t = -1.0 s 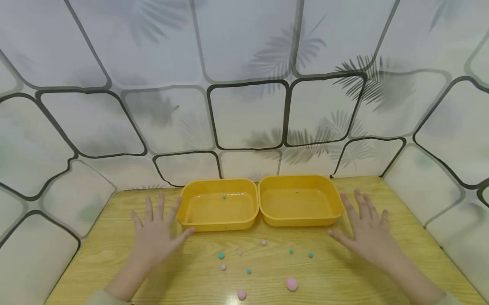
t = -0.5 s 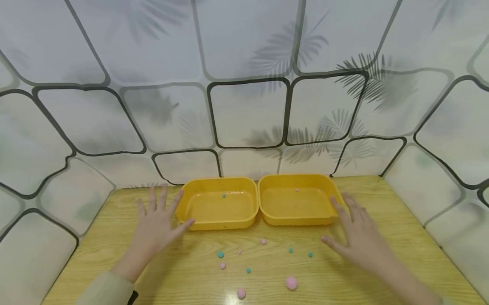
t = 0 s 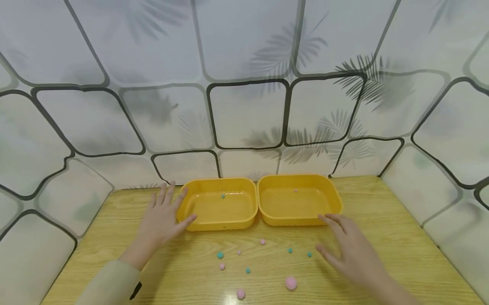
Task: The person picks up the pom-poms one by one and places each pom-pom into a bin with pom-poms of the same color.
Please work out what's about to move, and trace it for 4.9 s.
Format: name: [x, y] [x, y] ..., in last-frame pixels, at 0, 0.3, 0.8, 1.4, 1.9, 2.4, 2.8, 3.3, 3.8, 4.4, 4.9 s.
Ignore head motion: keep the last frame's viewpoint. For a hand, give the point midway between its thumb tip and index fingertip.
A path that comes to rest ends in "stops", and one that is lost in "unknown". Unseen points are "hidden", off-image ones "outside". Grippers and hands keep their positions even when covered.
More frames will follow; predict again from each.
small teal pom-pom: [309, 254] [309, 254] [309, 254] [309, 254] [309, 253] [307, 244] [302, 232] [287, 216] hidden hidden hidden
right hand: [316, 230] [313, 239] [308, 244] [303, 253] [305, 254] [305, 246] [300, 232] [288, 216] [269, 207] [249, 196] [241, 191]

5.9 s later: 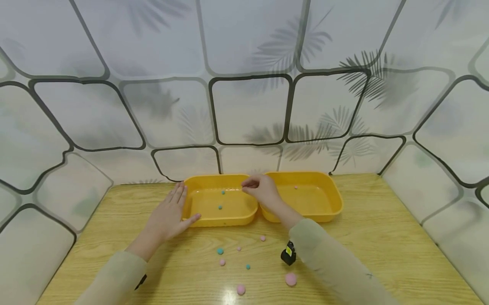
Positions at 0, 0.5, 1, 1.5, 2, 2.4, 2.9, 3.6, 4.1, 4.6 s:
small teal pom-pom: [291, 247] [291, 247] [291, 247] [291, 247] [291, 247] [291, 247] [289, 247] [288, 241] [279, 229] hidden
right hand: [242, 188] [255, 191] [276, 204] [290, 225] [289, 237] [286, 242] [287, 245] [286, 240] [279, 228] [267, 212]

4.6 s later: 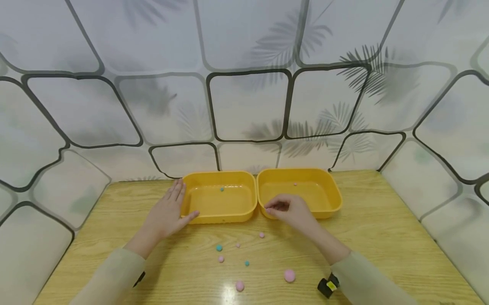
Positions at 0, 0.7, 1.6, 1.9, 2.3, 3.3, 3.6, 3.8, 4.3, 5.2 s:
right hand: [266, 210] [250, 189] [245, 177] [244, 180] [243, 181] [245, 180] [247, 181] [249, 183] [249, 200] [250, 238]

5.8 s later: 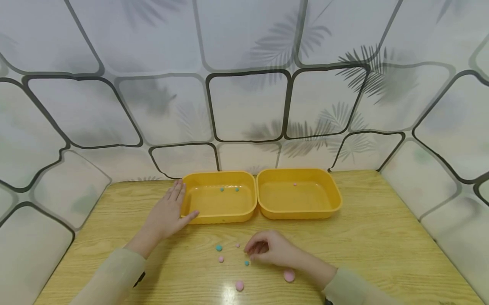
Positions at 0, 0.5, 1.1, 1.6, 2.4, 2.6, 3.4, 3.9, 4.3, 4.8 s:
small teal pom-pom: [247, 263] [247, 263] [247, 264] [248, 263] [244, 245] [244, 233] [241, 197] [240, 189] [247, 204] [247, 204]
right hand: [248, 256] [245, 264] [245, 268] [246, 265] [244, 245] [244, 233] [240, 197] [239, 188] stops

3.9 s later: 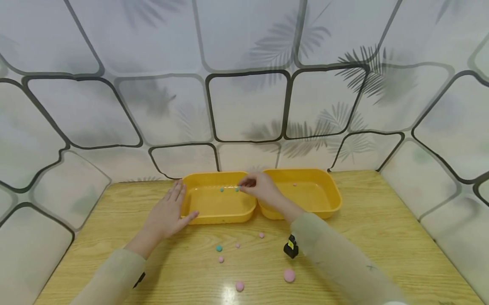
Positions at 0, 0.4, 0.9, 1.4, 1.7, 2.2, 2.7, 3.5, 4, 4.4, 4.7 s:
small teal pom-pom: [240, 189] [247, 204] stops
right hand: [238, 188] [239, 188] [239, 190] [231, 203] [226, 212] [223, 227] [220, 237] [217, 244] [217, 246] stops

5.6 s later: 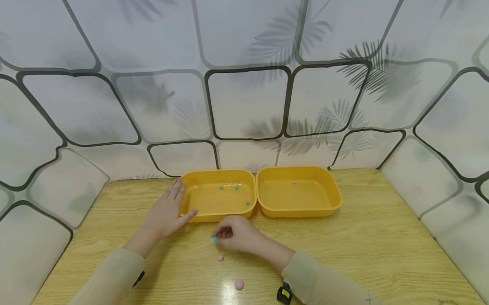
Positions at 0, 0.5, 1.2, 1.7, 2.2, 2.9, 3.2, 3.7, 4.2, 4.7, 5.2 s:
larger teal pom-pom: [215, 240] [214, 234] [217, 217] [221, 202] [226, 193] [229, 192] [231, 202] stops
right hand: [214, 240] [213, 236] [217, 218] [220, 203] [225, 193] [228, 193] [230, 193] [230, 189] [238, 185] [262, 178] [292, 176]

